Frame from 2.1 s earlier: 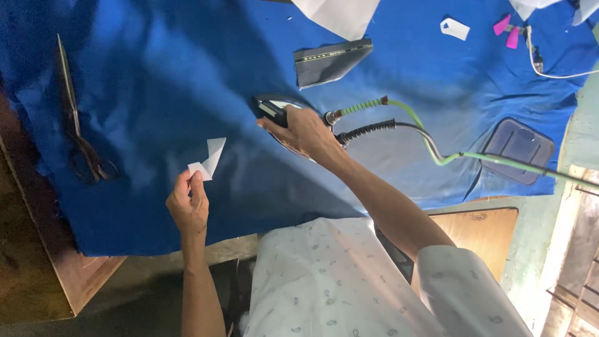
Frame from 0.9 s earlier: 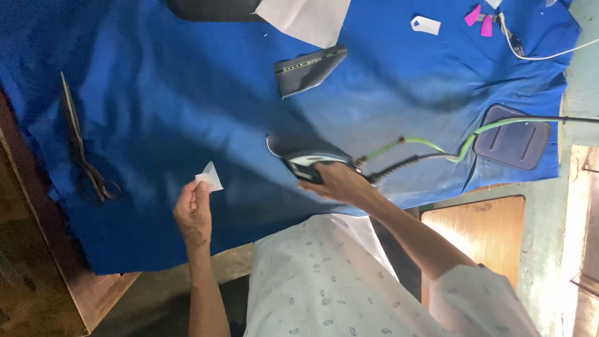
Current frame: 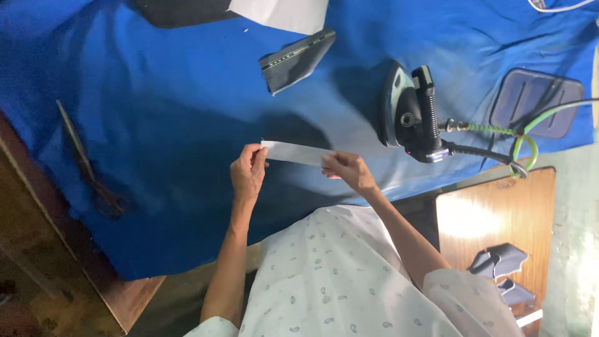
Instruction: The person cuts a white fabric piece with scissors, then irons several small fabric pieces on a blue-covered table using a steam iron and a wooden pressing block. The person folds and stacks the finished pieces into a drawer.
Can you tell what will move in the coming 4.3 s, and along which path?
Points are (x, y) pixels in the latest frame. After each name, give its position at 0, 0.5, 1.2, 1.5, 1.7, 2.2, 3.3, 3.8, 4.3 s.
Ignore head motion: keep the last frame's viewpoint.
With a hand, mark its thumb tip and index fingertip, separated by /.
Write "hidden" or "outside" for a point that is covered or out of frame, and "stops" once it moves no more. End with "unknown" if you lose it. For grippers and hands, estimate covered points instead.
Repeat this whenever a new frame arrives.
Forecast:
black steam iron: (413, 112) (413, 112) (413, 112) (413, 112) (413, 112) (413, 112) (359, 168) (406, 165) (447, 194)
left hand: (265, 149)/(264, 151) (269, 141)/(265, 145) (269, 140)/(265, 143) (272, 152)/(270, 146) (311, 169)/(313, 153) (315, 172)/(318, 151) (272, 157)/(274, 142) outside outside
right hand: (322, 160)/(323, 166) (326, 153)/(329, 158) (328, 151)/(334, 154) (329, 153)/(338, 157) (330, 153)/(339, 156) (400, 113)/(437, 99) (339, 187)/(360, 177) (410, 156)/(413, 159) (459, 176)/(456, 190)

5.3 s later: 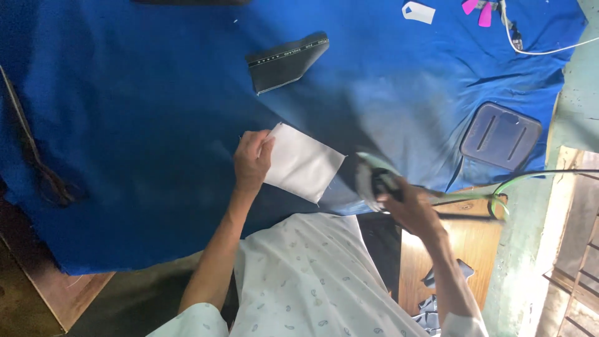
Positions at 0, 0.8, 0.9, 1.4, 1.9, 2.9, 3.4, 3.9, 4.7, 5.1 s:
black steam iron: (384, 187) (282, 152) (275, 149) (254, 148) (251, 152) (263, 143) (281, 161) (271, 142) (267, 150) (292, 177)
large tailor scissors: (35, 154) (35, 154) (35, 154) (26, 130) outside hidden hidden hidden hidden hidden
wooden pressing block: outside outside outside outside outside outside hidden hidden (160, 160) (161, 159)
left hand: (273, 137)/(273, 136) (207, 139)/(203, 125) (197, 140)/(194, 126) (36, 138)/outside outside (4, 113)/outside unknown
right hand: (375, 198)/(391, 181) (258, 174)/(284, 169) (250, 172)/(276, 165) (223, 162)/(261, 165) (225, 158)/(259, 166) (227, 159)/(267, 161) (251, 178)/(279, 179) (237, 157)/(268, 155) (237, 165)/(269, 168) (265, 198)/(294, 196)

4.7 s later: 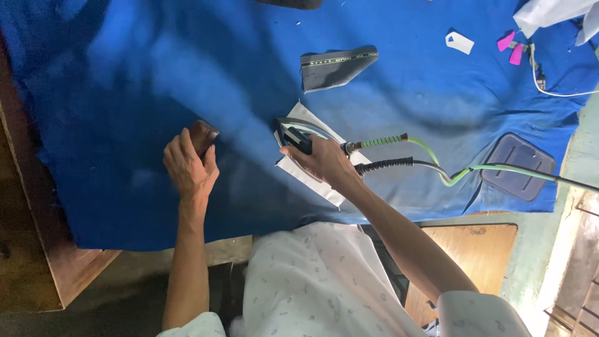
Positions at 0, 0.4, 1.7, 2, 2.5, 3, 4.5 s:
black steam iron: (307, 144) (323, 174) (296, 137) (296, 139) (297, 143) stops
left hand: (212, 144)/(184, 129) (216, 138)/(190, 120) (216, 133)/(187, 116) (215, 133)/(187, 116) (215, 133)/(187, 117) (216, 133)/(188, 117) (99, 229)/(81, 224)
right hand: (283, 151)/(308, 160) (301, 189)/(326, 193) (265, 126)/(293, 146) (265, 128)/(293, 146) (269, 133)/(294, 148) (273, 137)/(296, 150) (271, 139)/(301, 158)

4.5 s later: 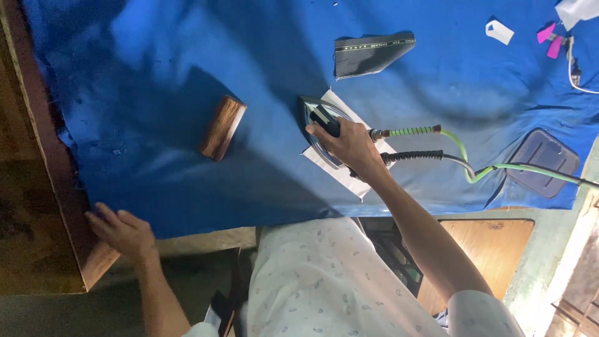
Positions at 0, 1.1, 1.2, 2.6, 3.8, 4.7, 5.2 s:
black steam iron: (335, 133) (355, 138) (348, 125) (340, 115) (369, 176) (530, 212) (533, 200)
wooden pressing block: (223, 127) (236, 97) (237, 93) (262, 81) (321, 108) (362, 148) (355, 138)
left hand: (121, 210)/(102, 204) (247, 107)/(220, 85) (249, 105)/(220, 83) (274, 90)/(254, 60) (336, 123)/(349, 104) (371, 159)/(389, 153) (361, 147)/(383, 145)
right hand: (308, 125)/(336, 145) (336, 156)/(356, 153) (326, 138)/(348, 141) (312, 123)/(332, 132) (345, 199)/(360, 198) (553, 189)/(539, 206) (580, 177)/(555, 195)

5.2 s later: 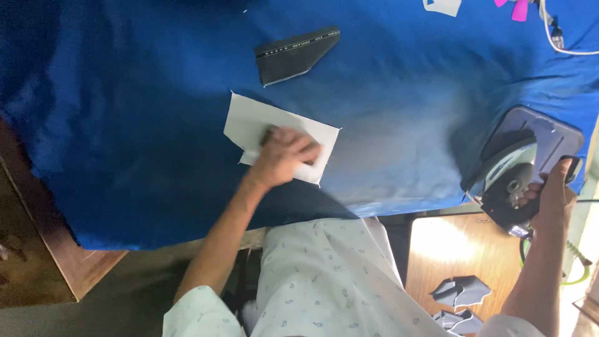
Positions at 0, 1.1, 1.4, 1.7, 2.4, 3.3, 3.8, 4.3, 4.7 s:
white interfacing strip: hidden hidden hidden (296, 145) (308, 163) (308, 184) (345, 186) stops
narrow dark grey fabric strip: hidden hidden hidden (299, 138) (312, 153) (296, 182) (335, 192) (335, 192) hidden
white pressing cloth: (271, 131) (259, 127) (267, 130) (263, 130) (174, 98) (174, 98) (174, 98) (174, 102) (300, 165)
wooden pressing block: (285, 143) (174, 100) stops
left hand: (294, 151)/(315, 147) (257, 141)/(259, 147) (270, 144)/(275, 150) (228, 119)/(232, 123) (225, 138)/(220, 130) (293, 167)/(286, 154) (175, 110)/(152, 99) (136, 95)/(126, 89) (323, 184)/(315, 177)
right hand: (567, 157)/(543, 179) (280, 154)/(293, 150) (298, 144)/(287, 144) (305, 149)/(299, 152) (329, 169)/(332, 171) (293, 213)/(293, 222) (404, 214)/(406, 208) (547, 224)/(558, 223) (548, 164)/(530, 178)

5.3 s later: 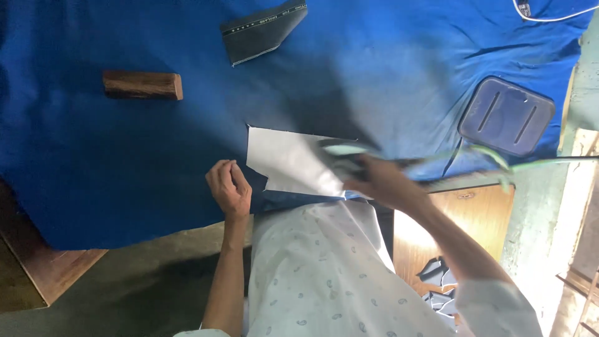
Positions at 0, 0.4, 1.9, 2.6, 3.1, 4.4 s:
black steam iron: (351, 164) (286, 150) (287, 148) (287, 148) (286, 146) (279, 152)
wooden pressing block: (142, 85) (142, 85) (149, 75) stops
left hand: (234, 168)/(236, 164) (190, 146)/(193, 141) (161, 80)/(129, 50) stops
right hand: (340, 186)/(355, 162) (252, 155)/(280, 151) (261, 165)/(309, 141) (262, 160)/(305, 144) (284, 120)/(291, 142) (279, 125)/(285, 145)

